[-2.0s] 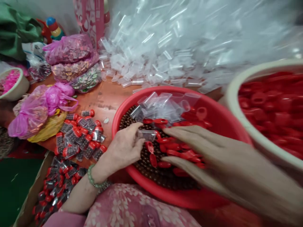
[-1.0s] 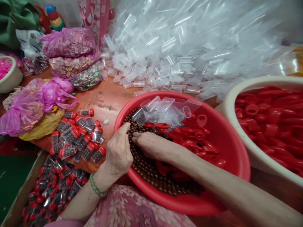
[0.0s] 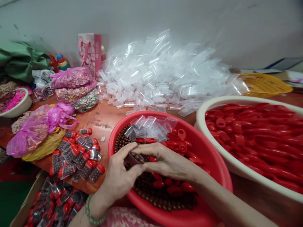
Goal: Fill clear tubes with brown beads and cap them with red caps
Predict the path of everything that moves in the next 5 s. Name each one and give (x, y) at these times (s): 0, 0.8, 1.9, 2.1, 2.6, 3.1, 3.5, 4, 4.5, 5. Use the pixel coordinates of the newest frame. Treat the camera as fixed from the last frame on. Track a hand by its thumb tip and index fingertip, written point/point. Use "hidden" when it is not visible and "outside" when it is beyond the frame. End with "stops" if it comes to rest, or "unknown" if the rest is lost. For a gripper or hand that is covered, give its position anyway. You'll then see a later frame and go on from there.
clear plastic tube: (135, 158) (137, 154) (132, 169) (131, 167) (126, 158) (129, 159) (134, 163) (134, 166) (135, 168) (136, 169)
red plastic cap: hidden hidden hidden hidden (147, 155) (147, 153) (138, 154) (138, 159) (141, 163) (140, 160)
left hand: (144, 166)/(138, 146) (142, 161)/(143, 147) (144, 179)/(142, 167) (143, 176)/(142, 166) (136, 165)/(135, 160) (139, 163)/(137, 157) (145, 167)/(142, 159) (144, 169)/(145, 168) (139, 157)/(142, 173) (131, 151)/(144, 165)
right hand: (136, 169)/(132, 168) (140, 160)/(140, 157) (134, 173)/(136, 169) (132, 171)/(145, 172) (148, 166)/(149, 169) (144, 152)/(145, 151) (142, 158)/(142, 156) (142, 164)/(142, 166) (146, 169)/(141, 176) (146, 164)/(150, 157)

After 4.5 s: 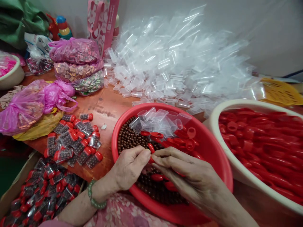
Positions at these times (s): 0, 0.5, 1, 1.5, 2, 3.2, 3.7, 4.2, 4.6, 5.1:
clear plastic tube: (142, 160) (144, 162) (141, 157) (142, 156) (139, 152) (123, 184) hidden hidden hidden hidden
red plastic cap: (151, 156) (150, 153) (145, 150) (145, 149) (141, 145) (123, 169) hidden hidden hidden hidden
clear plastic tube: hidden hidden hidden hidden hidden hidden hidden (130, 133) (136, 139) (143, 148)
left hand: (149, 150)/(148, 166) (142, 143)/(151, 159) (152, 157)/(154, 158) (151, 156)/(157, 153) (153, 150)/(152, 151) (122, 167)/(128, 153) (54, 197)/(53, 196) (125, 152)/(129, 140) (139, 175)/(129, 139) (148, 176)/(138, 151)
right hand: (157, 164)/(150, 170) (158, 158)/(162, 152) (161, 148)/(158, 131) (143, 156)/(141, 128) (139, 158)/(139, 134) (137, 180)/(129, 151) (134, 129)/(133, 129) (132, 133)/(128, 129) (136, 143)/(131, 142) (135, 128)/(131, 129)

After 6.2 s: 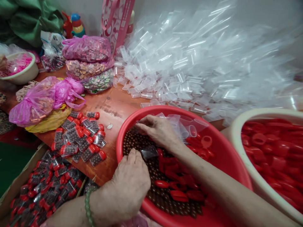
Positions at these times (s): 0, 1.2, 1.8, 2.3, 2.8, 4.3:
clear plastic tube: hidden (151, 152) (154, 156) (152, 157) (147, 146) (153, 152)
left hand: (141, 178)/(144, 161) (150, 154)/(157, 148) (158, 164)/(160, 158) (156, 163)/(156, 163) (155, 154)/(155, 149) (170, 160)/(162, 155)
right hand: (136, 125)/(139, 127) (135, 147)/(135, 150) (171, 156)/(162, 151) (162, 162)/(159, 161) (165, 161)/(164, 157) (190, 161)/(181, 150)

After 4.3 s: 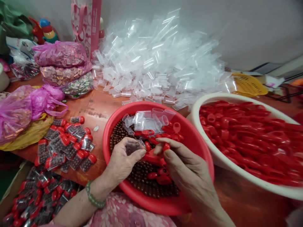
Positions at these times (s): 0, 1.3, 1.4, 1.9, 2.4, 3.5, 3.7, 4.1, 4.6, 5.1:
clear plastic tube: (135, 148) (144, 158) (142, 159) (145, 163) (147, 163) (147, 164) (145, 168) (151, 184) (148, 172) (123, 217)
red plastic cap: (165, 149) (159, 155) (155, 154) (149, 156) (151, 155) (152, 158) (147, 158) (151, 168) (147, 159) (126, 199)
left hand: (149, 152)/(143, 148) (160, 165)/(160, 159) (163, 166)/(164, 158) (156, 171)/(162, 163) (155, 172)/(157, 168) (158, 172)/(156, 171) (167, 179)/(156, 174) (137, 147)/(170, 174) (141, 147)/(151, 162) (114, 186)/(131, 206)
right hand: (164, 149)/(156, 141) (161, 158)/(163, 149) (156, 159)/(156, 149) (152, 160)/(146, 155) (152, 159)/(149, 154) (150, 169)/(146, 155) (140, 176)/(144, 148) (143, 180)/(143, 160) (145, 176)/(142, 152) (142, 189)/(127, 172)

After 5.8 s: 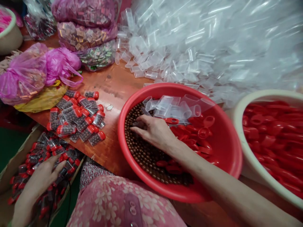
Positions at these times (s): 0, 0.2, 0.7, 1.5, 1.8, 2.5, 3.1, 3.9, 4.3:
clear plastic tube: (139, 125) (140, 126) (143, 129) (149, 137) (158, 134) (157, 134) (154, 134) (168, 138) (161, 138)
left hand: (65, 162)/(66, 159) (92, 165)/(95, 160) (151, 163)/(149, 153) (158, 142)/(160, 140) (167, 143)/(166, 140) (165, 141)/(166, 138) (168, 142)/(167, 139) (178, 147)/(181, 141) (177, 150)/(174, 141)
right hand: (134, 128)/(136, 127) (134, 136)/(138, 136) (142, 148)/(147, 148) (158, 140)/(150, 140) (173, 164)/(161, 163) unknown

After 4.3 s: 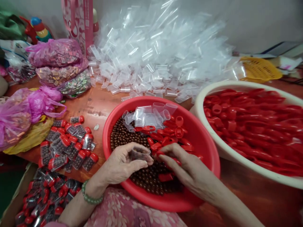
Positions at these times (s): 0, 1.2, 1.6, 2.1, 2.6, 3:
clear plastic tube: (139, 155) (136, 151) (138, 154) (140, 156) (144, 159) (144, 161)
red plastic cap: (160, 153) (150, 148) (143, 146) (142, 149) (146, 153) (144, 154)
left hand: (152, 165)/(150, 155) (149, 155)/(144, 149) (156, 160)/(155, 149) (146, 161)/(148, 159) (148, 165)/(145, 165) (148, 167)/(144, 166)
right hand: (158, 156)/(158, 159) (155, 150)/(146, 139) (147, 149)/(141, 145) (146, 152)/(139, 150) (151, 159)/(143, 155) (149, 160)/(141, 155)

